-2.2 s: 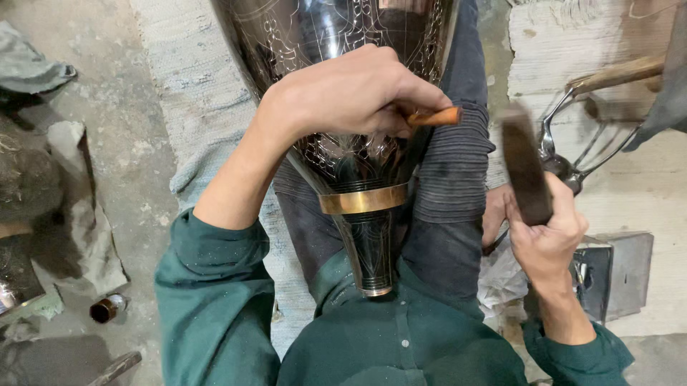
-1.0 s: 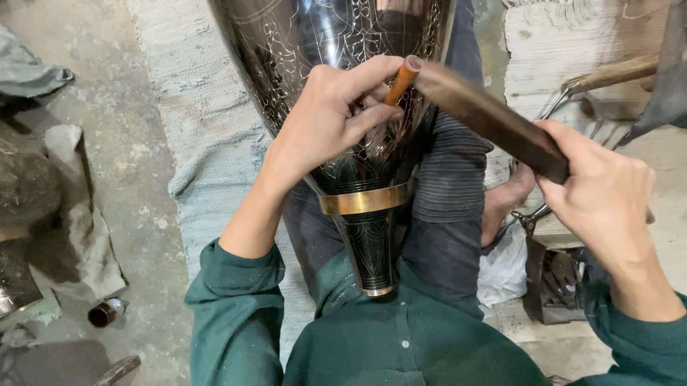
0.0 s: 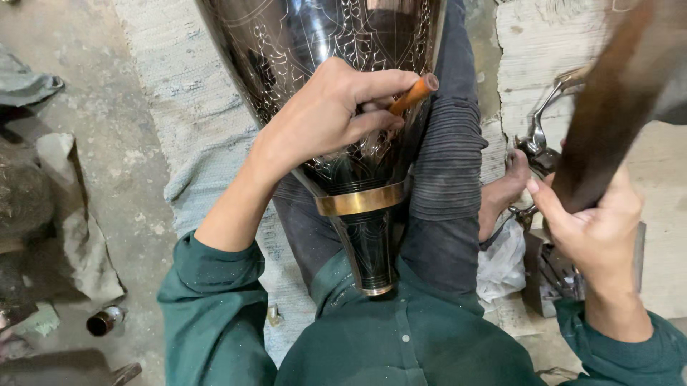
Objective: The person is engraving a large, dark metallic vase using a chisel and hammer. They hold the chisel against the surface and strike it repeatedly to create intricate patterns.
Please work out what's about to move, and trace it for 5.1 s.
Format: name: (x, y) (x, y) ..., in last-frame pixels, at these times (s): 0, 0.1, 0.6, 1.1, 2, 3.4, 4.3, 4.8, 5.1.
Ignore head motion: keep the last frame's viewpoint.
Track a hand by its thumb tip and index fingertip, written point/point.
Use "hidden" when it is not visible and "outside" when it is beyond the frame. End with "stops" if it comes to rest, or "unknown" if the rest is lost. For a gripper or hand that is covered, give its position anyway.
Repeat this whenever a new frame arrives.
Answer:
orange-handled chisel: (411, 98) (410, 103) (428, 138) (427, 153) (421, 120) (405, 97) (350, 92) (369, 70) (381, 72)
dark wooden mallet stick: (606, 113) (506, 138) (529, 193) (479, 202) (533, 194) (485, 185) (504, 94) (495, 76) (515, 43)
left hand: (395, 119)/(420, 79) (397, 122)/(428, 83) (401, 148)/(448, 127) (393, 154)/(416, 149) (399, 140)/(429, 109) (394, 114)/(432, 80) (364, 106)/(351, 68) (379, 94)/(370, 37) (386, 98)/(384, 40)
right hand: (539, 182)/(569, 158) (539, 184)/(550, 157) (486, 224)/(514, 212) (477, 235)/(497, 215) (485, 225)/(512, 217) (472, 226)/(499, 194) (589, 120)/(580, 66) (571, 122)/(554, 68) (586, 86)/(591, 15)

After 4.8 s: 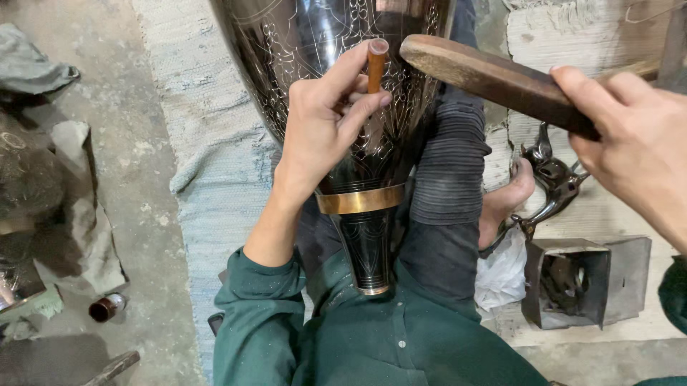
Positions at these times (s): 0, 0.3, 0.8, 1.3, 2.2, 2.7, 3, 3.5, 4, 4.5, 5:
orange-handled chisel: (376, 71) (387, 73) (376, 76) (366, 78) (439, 106) (437, 85) (420, 68) (388, 54) (386, 74) (346, 106) hidden
dark wooden mallet stick: (502, 83) (522, 49) (463, 84) (518, 50) (518, 161) (531, 141) (516, 129) (606, 59) (519, 67) (492, 90) (452, 97)
left hand: (384, 95)/(378, 39) (391, 99)/(391, 42) (368, 103)/(350, 100) (383, 96)/(365, 53) (415, 121)/(454, 96) (416, 102)/(457, 72) (413, 95)/(434, 47) (393, 86)/(392, 24) (398, 91)/(391, 53) (370, 107)/(341, 88) (369, 110)/(354, 107)
right hand: (577, 131)/(561, 77) (593, 96)/(599, 24) (599, 86)/(569, 36) (586, 101)/(570, 50) (507, 199)/(540, 170) (518, 182)/(551, 150) (536, 176)/(555, 143) (567, 119)/(599, 55) (605, 106)/(601, 43) (592, 123)/(560, 71) (600, 103)/(569, 61)

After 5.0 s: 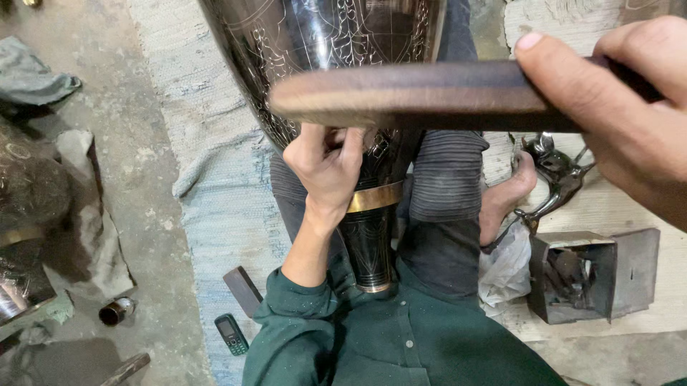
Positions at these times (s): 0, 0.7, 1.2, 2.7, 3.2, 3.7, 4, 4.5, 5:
orange-handled chisel: hidden hidden (402, 85) (438, 124) (441, 127) (416, 101) (357, 109) (380, 103) (403, 96)
dark wooden mallet stick: (440, 96) (410, 83) (511, 106) (481, 200) (502, 177) (562, 112) (502, 103) (450, 116) (530, 74)
left hand: (359, 112)/(344, 109) (361, 116)/(342, 106) (406, 107)/(403, 85) (423, 141)/(454, 115) (417, 146)/(462, 110) (408, 121)/(426, 78) (375, 114)/(353, 91) (371, 121)/(355, 118) (403, 120)/(409, 73)
right hand: (590, 98)/(554, 56) (584, 105)/(540, 50) (579, 169)/(590, 109) (478, 235)/(502, 207) (493, 221)/(522, 193) (536, 181)/(578, 146) (547, 164)/(560, 108) (587, 135)/(551, 84) (587, 144)/(594, 78)

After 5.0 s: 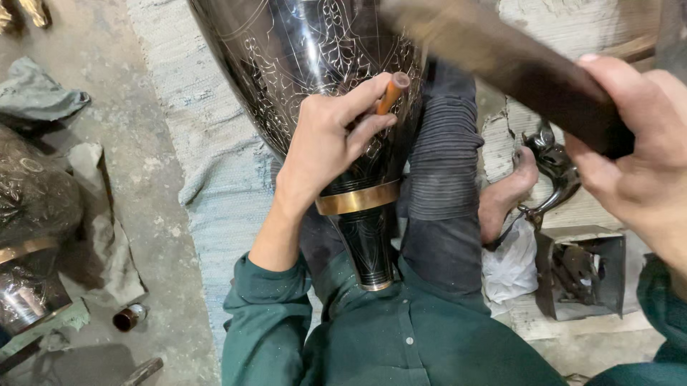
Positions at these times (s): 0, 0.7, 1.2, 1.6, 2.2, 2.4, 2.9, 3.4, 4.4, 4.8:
orange-handled chisel: (390, 98) (423, 124) (352, 92) (350, 103) (350, 114) (278, 105) (359, 97) (378, 98) (387, 131) (400, 136)
dark wooden mallet stick: (513, 70) (534, 156) (483, 159) (516, 76) (457, 106) (494, 103) (451, 126) (568, 85) (460, 155) (561, 179)
left hand: (391, 121)/(393, 74) (406, 142)/(438, 111) (368, 108)/(353, 69) (360, 115)/(346, 80) (366, 118)/(346, 113) (309, 103)/(286, 93) (369, 119)/(363, 71) (380, 120)/(384, 66) (383, 150)/(395, 106) (389, 154)/(416, 117)
right hand: (574, 137)/(575, 71) (504, 204)/(539, 173) (493, 205)/(510, 164) (528, 135)/(543, 79) (591, 138)/(549, 76) (566, 171)/(570, 103) (495, 173)/(493, 123) (544, 148)/(569, 103) (487, 196)/(492, 162) (491, 211)/(515, 195)

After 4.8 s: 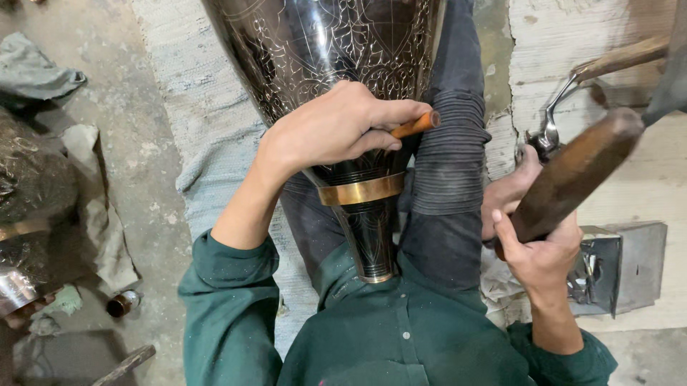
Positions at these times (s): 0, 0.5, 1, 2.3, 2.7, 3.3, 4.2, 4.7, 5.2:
orange-handled chisel: (413, 127) (390, 118) (402, 120) (423, 135) (428, 144) (382, 123) (346, 119) (364, 126) (370, 120)
dark wooden mallet stick: (571, 177) (484, 161) (504, 131) (490, 202) (539, 189) (491, 130) (468, 92) (465, 105) (481, 118)
left hand: (400, 145)/(431, 108) (391, 141)/(402, 97) (396, 142)/(410, 100) (407, 151)/(439, 117) (404, 159)/(439, 130) (385, 141)/(391, 103) (362, 128)/(346, 105) (377, 129)/(367, 117) (378, 133)/(373, 96)
right hand: (499, 207)/(524, 192) (494, 199)/(512, 164) (534, 168)/(546, 126) (477, 230)/(500, 205) (493, 215)/(523, 196) (539, 168)/(544, 118) (562, 132)/(534, 66) (561, 123)/(527, 72) (568, 164)/(536, 103)

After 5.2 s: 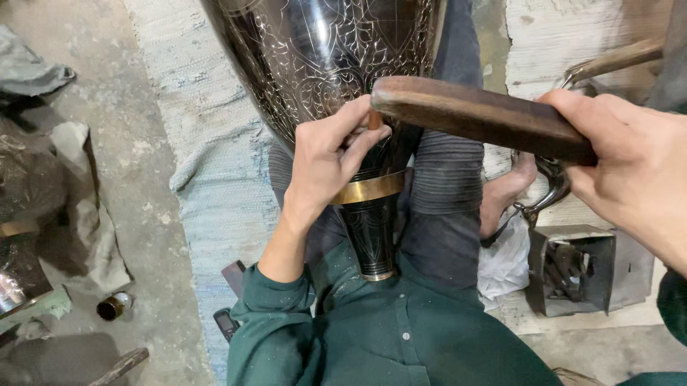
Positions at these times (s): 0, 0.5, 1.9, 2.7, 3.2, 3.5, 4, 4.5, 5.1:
orange-handled chisel: (375, 119) (383, 118) (390, 136) (376, 142) (368, 146) (365, 141) (360, 134) (354, 126) hidden
dark wooden mallet stick: (485, 118) (522, 78) (493, 144) (452, 135) (476, 127) (465, 148) (475, 150) (481, 111) (451, 111)
left hand: (383, 132)/(378, 95) (390, 132)/(388, 100) (397, 147)/(402, 121) (365, 148)/(358, 147) (377, 151)/(367, 144) (378, 155)/(375, 142) (383, 154)/(380, 137) (374, 132)/(359, 105) (370, 142)/(359, 142)
right hand: (572, 164)/(541, 103) (543, 135)/(560, 77) (564, 174)/(552, 131) (569, 156)/(532, 97) (578, 168)/(553, 100) (579, 174)/(540, 117) (565, 175)/(540, 129) (555, 152)/(547, 88) (577, 133)/(551, 74)

